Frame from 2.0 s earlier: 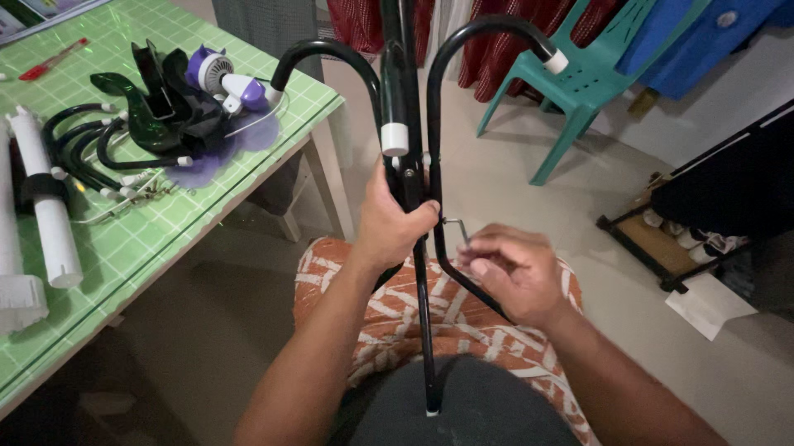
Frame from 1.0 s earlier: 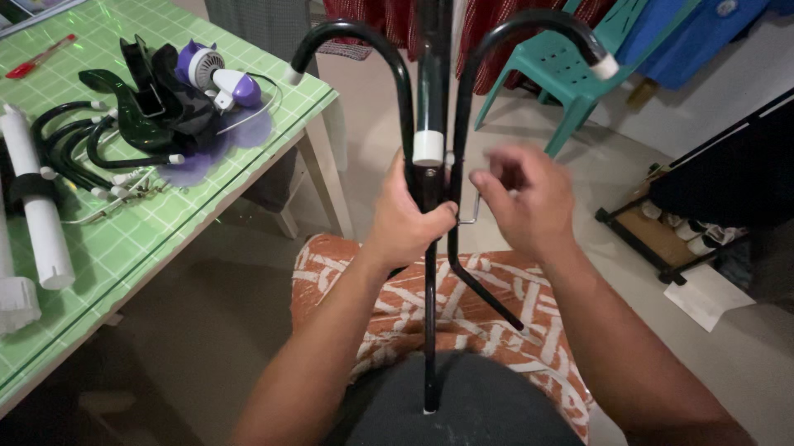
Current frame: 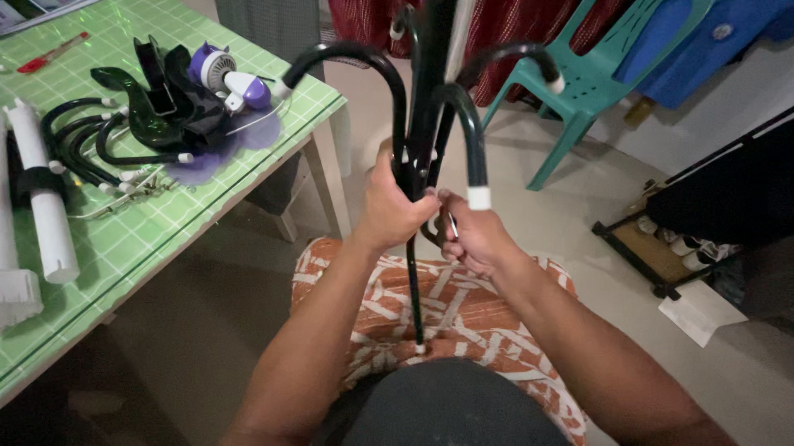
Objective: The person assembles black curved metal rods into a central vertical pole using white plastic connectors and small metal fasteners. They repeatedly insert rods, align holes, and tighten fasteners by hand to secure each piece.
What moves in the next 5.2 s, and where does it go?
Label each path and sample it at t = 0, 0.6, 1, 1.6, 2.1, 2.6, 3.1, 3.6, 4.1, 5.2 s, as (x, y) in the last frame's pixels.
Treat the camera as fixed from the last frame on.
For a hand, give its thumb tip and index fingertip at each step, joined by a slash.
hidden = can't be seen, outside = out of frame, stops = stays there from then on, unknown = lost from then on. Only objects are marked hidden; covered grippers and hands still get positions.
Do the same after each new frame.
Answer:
black coat rack pole with hooks and legs: (419, 142) (427, 91) (465, 91) (448, 165) (432, 190) (422, 187) stops
silver L-shaped hex key: (453, 225) (499, 155) outside hidden hidden hidden hidden hidden hidden hidden
black curved hook rod with white caps: hidden hidden hidden hidden hidden hidden (79, 157) (79, 157) (72, 150) (23, 119)
left hand: (433, 188)/(413, 139) (444, 130)/(428, 99) (470, 137)/(444, 102) (431, 167)/(417, 133) (445, 178)/(435, 171) (414, 180)/(400, 157) (149, 204)/(126, 190) (130, 177)/(99, 178) (117, 166)/(89, 162) (63, 181)/(43, 185)
right hand: (447, 194)/(450, 224) (495, 157)/(493, 179) outside/(546, 5) (447, 176)/(445, 173) (435, 207)/(432, 192) (435, 193)/(430, 178) (211, 197)/(210, 185) (168, 190)/(169, 188) (167, 190)/(166, 179) (150, 204)/(141, 195)

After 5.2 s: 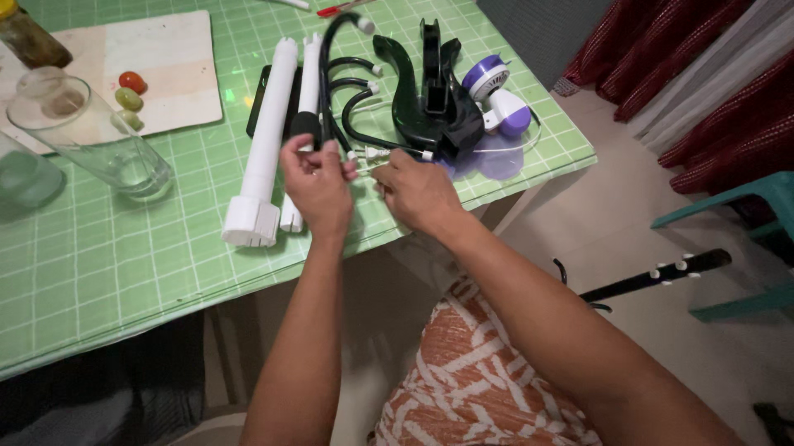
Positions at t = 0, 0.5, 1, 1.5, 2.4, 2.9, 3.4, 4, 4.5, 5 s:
black coat rack pole with hooks and legs: (620, 287) (620, 287) (620, 287) (620, 287) (620, 287) (640, 302) stops
black curved hook rod with white caps: (325, 68) (272, 62) (241, 73) (643, 160) outside outside (780, 273) (755, 276) stops
left hand: (331, 142)/(314, 136) (310, 146)/(294, 134) (322, 143)/(315, 132) (618, 257)/(604, 247) (703, 307)/(700, 272) (683, 301)/(689, 279) (711, 303)/(719, 286) (705, 301)/(706, 289) (700, 306)/(705, 293) (708, 302)/(715, 291)
right hand: (379, 190)/(375, 178) (355, 186)/(354, 184) (363, 173)/(363, 166) (651, 267)/(646, 255) outside/(773, 299) (757, 297)/(742, 286) (738, 291)/(742, 286) (717, 302)/(725, 300) (716, 296)/(724, 296) (724, 300)/(725, 292)

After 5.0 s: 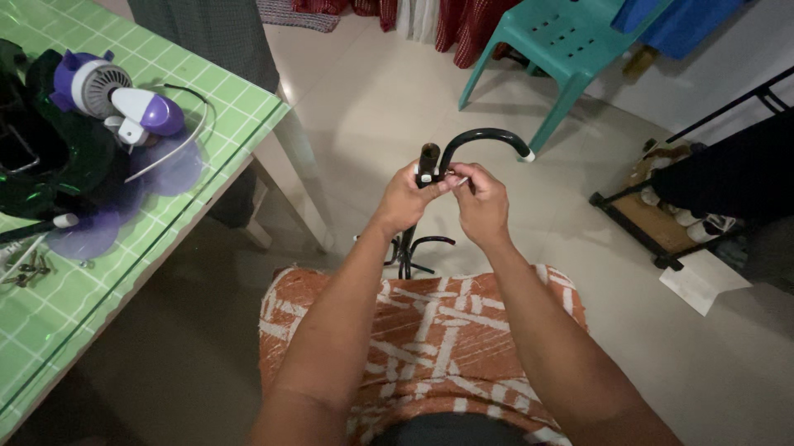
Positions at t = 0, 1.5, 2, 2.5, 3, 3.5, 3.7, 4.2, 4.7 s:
silver L-shaped hex key: (463, 181) (460, 184) (457, 174) (459, 205) (459, 175) (474, 176) (465, 167) (464, 181) (452, 182)
right hand: (452, 176)/(451, 168) (464, 178)/(457, 174) (459, 174)/(457, 171) (462, 187)/(465, 184) (465, 156)/(470, 142) (482, 205)/(470, 186) (475, 177)/(463, 152) (469, 210)/(468, 202) (460, 228)/(442, 212)

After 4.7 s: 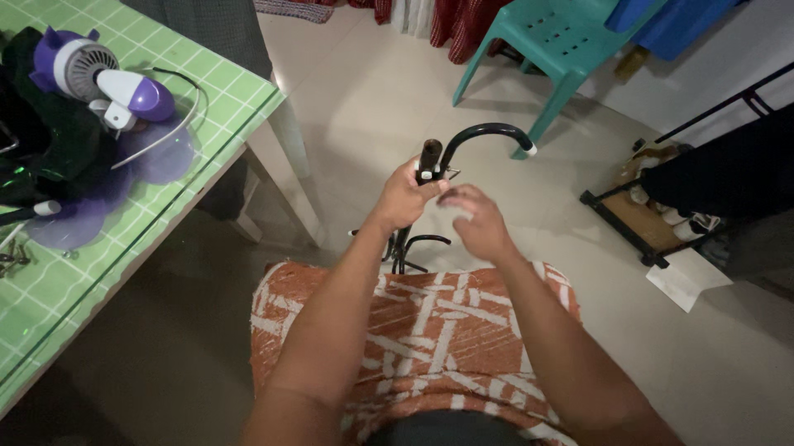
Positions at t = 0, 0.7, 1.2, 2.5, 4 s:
left hand: (448, 182)/(445, 169) (449, 182)/(442, 170) (449, 182)/(449, 164) (451, 181)/(449, 167) (425, 197)/(409, 150)
right hand: (460, 221)/(443, 205) (459, 200)/(464, 183) (465, 160)/(452, 155) (465, 173)/(461, 174) (466, 201)/(455, 195)

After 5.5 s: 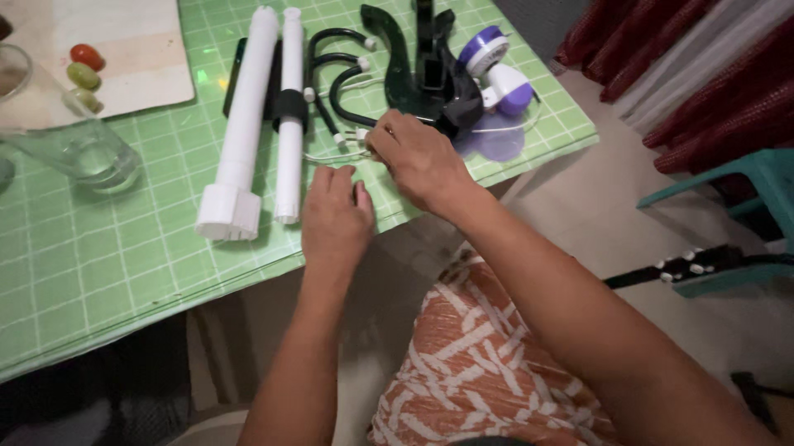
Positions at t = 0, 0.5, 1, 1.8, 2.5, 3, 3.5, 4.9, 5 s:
black curved hook rod with white caps: (763, 259) (763, 259) (761, 255) (745, 258) (747, 259) (744, 256) stops
small metal screw: hidden hidden (723, 311) (696, 289) (707, 290) stops
left hand: (361, 186)/(352, 168) (537, 278)/(539, 268) (696, 309)/(700, 254) (692, 291)/(692, 273) (688, 292)/(686, 274) (688, 291)/(687, 273) (688, 289)/(693, 268) (686, 288)/(688, 271) (684, 287)/(686, 271)
right hand: (385, 156)/(375, 143) (548, 271)/(550, 258) (724, 316)/(726, 314) (702, 291)/(697, 286) (698, 310)/(695, 304) (705, 320)/(696, 301) (710, 297)/(698, 294) (719, 296)/(720, 292) (712, 292)/(713, 290)

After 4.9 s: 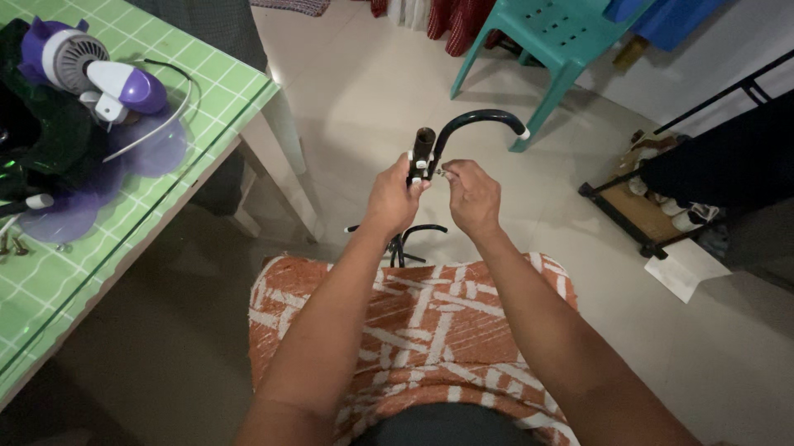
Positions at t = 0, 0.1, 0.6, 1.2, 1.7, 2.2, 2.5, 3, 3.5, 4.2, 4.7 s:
right hand: (451, 173)/(449, 169) (447, 171)/(447, 169) (449, 203)/(449, 186) (453, 187)/(440, 191) (454, 144)/(455, 144) (442, 203)/(440, 198) (451, 199)/(449, 201) (449, 165)/(442, 170) (456, 191)/(457, 194) (448, 207)/(443, 203) (447, 149)/(448, 149)

